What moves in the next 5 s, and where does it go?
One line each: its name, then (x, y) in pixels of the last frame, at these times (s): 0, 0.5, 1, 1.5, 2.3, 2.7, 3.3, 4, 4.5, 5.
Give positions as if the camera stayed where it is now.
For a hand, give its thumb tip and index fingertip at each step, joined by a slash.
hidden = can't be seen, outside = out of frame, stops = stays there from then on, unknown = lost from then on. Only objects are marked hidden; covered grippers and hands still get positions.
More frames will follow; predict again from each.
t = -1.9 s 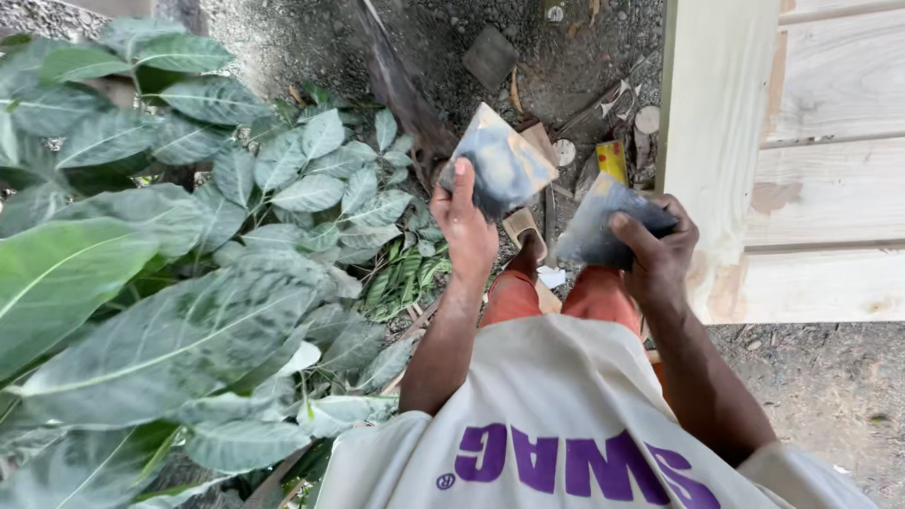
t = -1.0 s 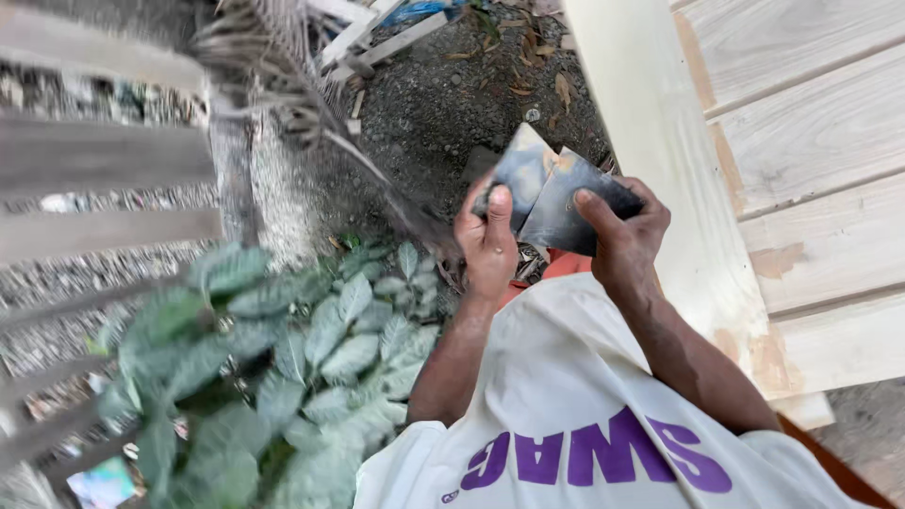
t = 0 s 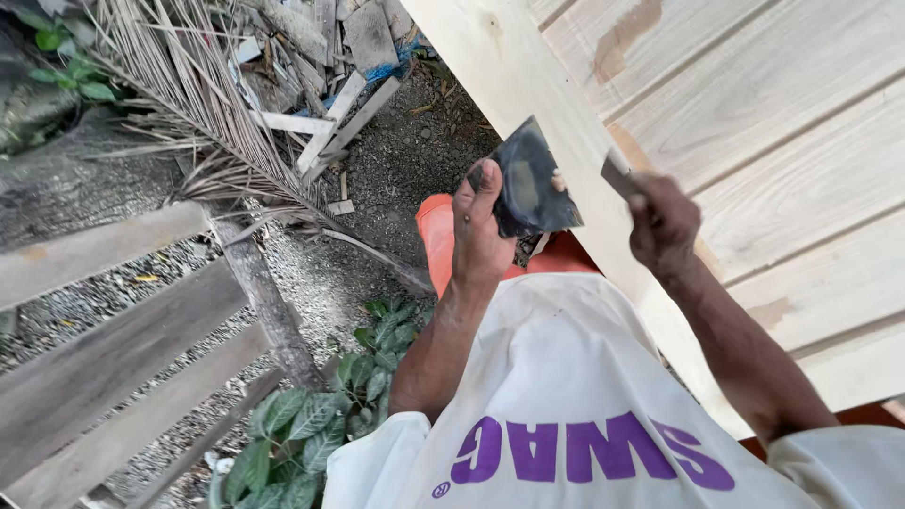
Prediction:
square metal scraper with putty smears: (526, 181) (581, 186) (627, 264) (694, 325) (611, 219) (611, 221) (593, 206) (560, 191) (553, 174) (519, 125)
dark metal scraper blade: (622, 178) (649, 281) (630, 346) (661, 369) (720, 346) (713, 350) (678, 293) (672, 280) (593, 215) (610, 201)
left hand: (485, 170)/(518, 163) (584, 155)/(601, 158) (651, 256)/(653, 253) (712, 316)/(715, 311) (623, 199)/(623, 199) (622, 204)/(622, 200) (598, 187)/(600, 186) (560, 175)/(566, 172) (554, 161)/(555, 168) (509, 105)/(518, 114)
right hand: (632, 190)/(635, 177) (657, 279)/(660, 282) (599, 358)/(608, 336) (629, 377)/(644, 358) (703, 356)/(708, 342) (693, 353)/(696, 342) (654, 296)/(661, 281) (645, 280)/(654, 264) (574, 228)/(576, 207) (596, 210)/(593, 190)

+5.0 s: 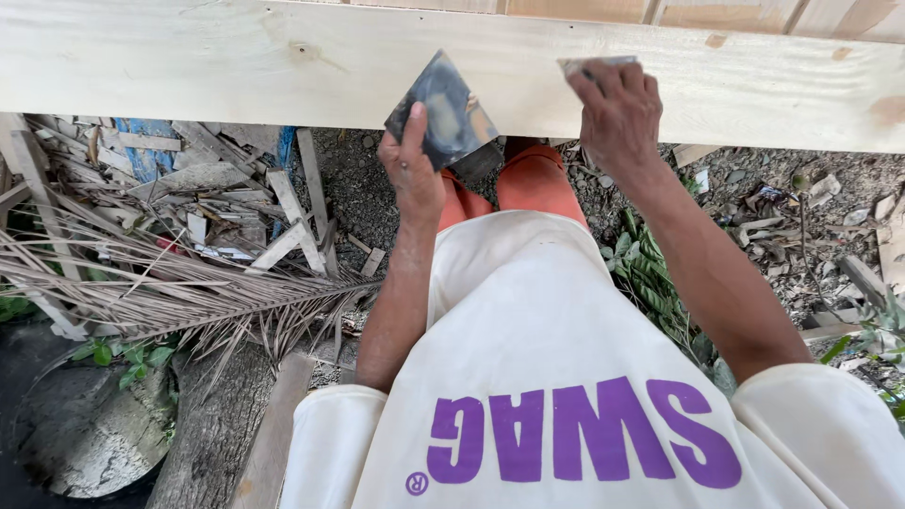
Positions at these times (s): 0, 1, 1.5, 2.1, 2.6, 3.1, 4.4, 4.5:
square metal scraper with putty smears: (443, 113) (363, 160) (317, 186) (294, 178) (294, 176) (235, 140) (87, 89) (85, 86)
dark metal scraper blade: (598, 66) (499, 61) (456, 35) (400, 65) (342, 63) (297, 95) (313, 22) (308, 26)
left hand: (415, 109)/(430, 103) (333, 157)/(349, 142) (288, 188)/(307, 174) (263, 182)/(279, 164) (260, 187)/(272, 173) (201, 143)/(215, 124) (43, 90)/(68, 73) (42, 88)/(66, 71)
right hand: (591, 88)/(570, 74) (513, 90)/(490, 65) (447, 64)/(426, 36) (400, 89)/(373, 67) (342, 103)/(309, 69) (322, 118)/(286, 103) (321, 59)/(285, 33) (317, 62)/(280, 36)

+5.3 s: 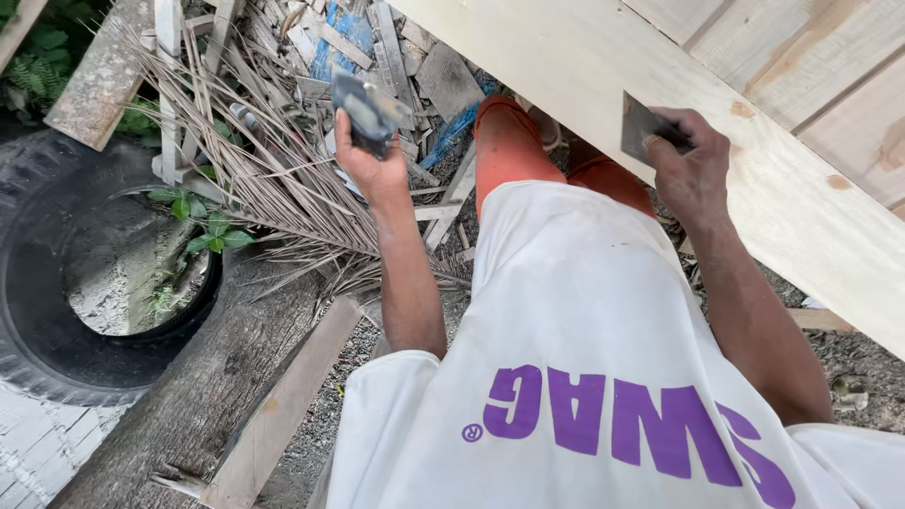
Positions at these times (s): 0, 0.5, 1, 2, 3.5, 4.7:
square metal scraper with putty smears: (369, 112) (389, 78) outside outside outside outside
dark metal scraper blade: (651, 131) (628, 74) (634, 60) outside outside outside
left hand: (339, 117)/(343, 102) (356, 67)/(370, 53) outside outside outside outside
right hand: (651, 147)/(655, 121) (630, 109)/(624, 80) (605, 83)/(612, 37) (501, 6)/outside (487, 6)/outside outside

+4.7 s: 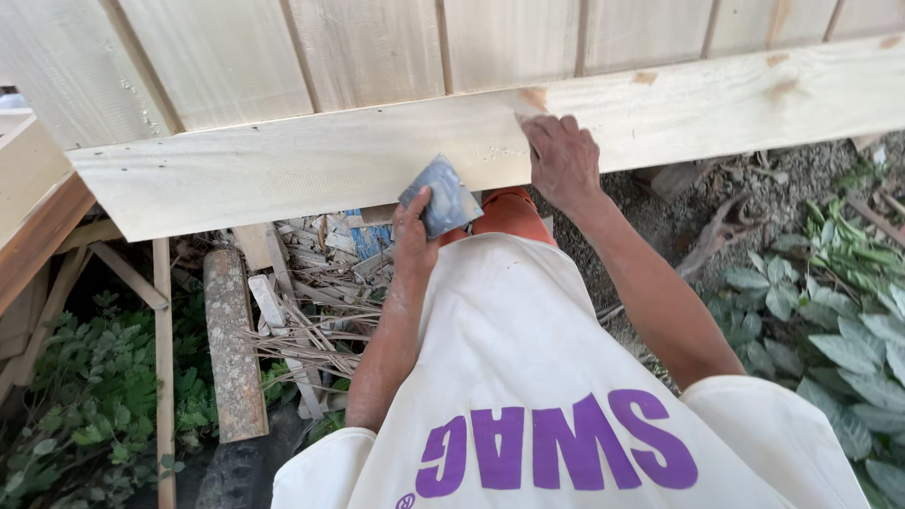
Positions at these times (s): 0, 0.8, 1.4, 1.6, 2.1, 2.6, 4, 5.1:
square metal scraper with putty smears: (443, 197) (481, 155) (405, 156) (381, 166) (380, 167) (385, 166) (333, 212) (319, 255)
dark metal scraper blade: (529, 123) (564, 146) (558, 99) (562, 98) (559, 101) (560, 103) (411, 208) (360, 234)
left hand: (425, 191)/(430, 181) (475, 145)/(478, 140) (389, 156)/(392, 146) (362, 165)/(365, 155) (364, 169)/(367, 157) (369, 166)/(373, 154) (305, 222)/(322, 200) (307, 258)/(319, 245)
right hand: (540, 137)/(530, 113) (564, 188)/(546, 178) (557, 124)/(539, 110) (550, 126)/(534, 104) (548, 123)/(535, 107) (543, 131)/(532, 112) (414, 217)/(416, 197) (385, 250)/(354, 255)

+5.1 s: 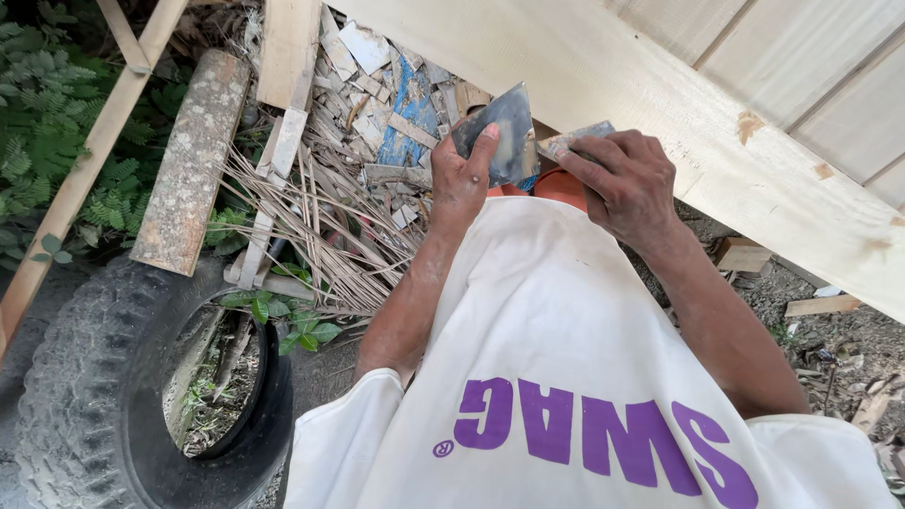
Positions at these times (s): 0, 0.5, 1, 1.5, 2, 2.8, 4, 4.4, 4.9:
square metal scraper with putty smears: (499, 134) (511, 139) (442, 118) (429, 125) (426, 123) (407, 137) (355, 117) (379, 169) (386, 163)
dark metal scraper blade: (577, 141) (566, 158) (644, 54) (657, 70) (580, 28) outside (441, 78) (427, 4) outside
left hand: (493, 128)/(498, 124) (508, 134)/(510, 124) (421, 109)/(429, 96) (407, 112)/(417, 104) (407, 115)/(418, 108) (386, 135)/(393, 126) (335, 123)/(351, 114) (354, 175)/(365, 164) (361, 169)/(370, 159)
right hand: (579, 172)/(560, 158) (577, 181)/(558, 170) (640, 86)/(635, 62) (633, 90)/(628, 62) (588, 72)/(576, 35) (523, 34)/outside (465, 98)/(423, 84) outside outside

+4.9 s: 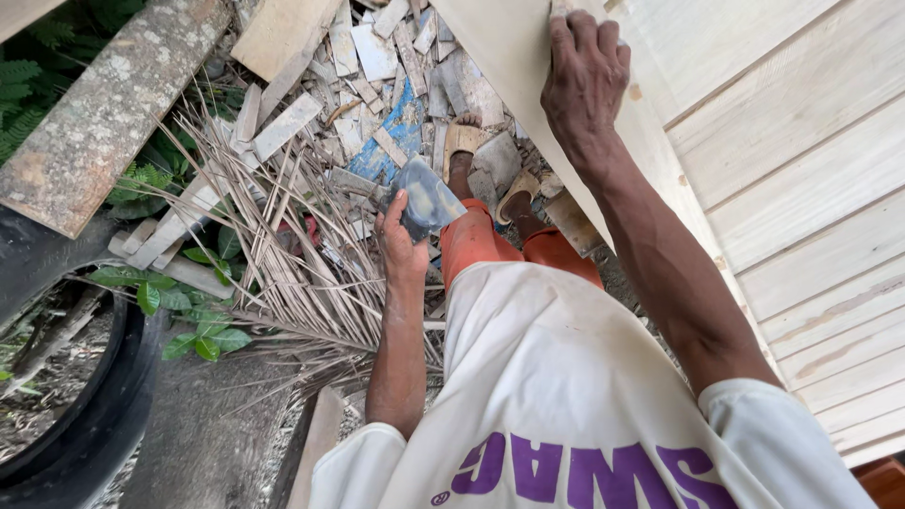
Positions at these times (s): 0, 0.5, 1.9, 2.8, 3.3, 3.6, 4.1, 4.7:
square metal scraper with putty smears: (423, 198) (425, 197) (417, 200) (508, 133) (498, 137) (502, 133) (433, 172) (430, 184)
dark metal scraper blade: (563, 11) (583, 16) (636, 28) (552, 112) (566, 142) (573, 164) hidden hidden
left hand: (399, 197)/(403, 187) (397, 195)/(405, 186) (401, 201)/(400, 188) (486, 129)/(495, 117) (492, 128)/(502, 127) (491, 128)/(500, 122) (417, 172)/(422, 158) (418, 186)/(418, 172)
right hand: (569, 47)/(557, 18) (590, 47)/(582, 8) (651, 17)/outside (554, 118)/(550, 95) (609, 157)/(582, 147) (594, 186)/(569, 177) (645, 12)/(610, 0) (616, 18)/(589, 4)

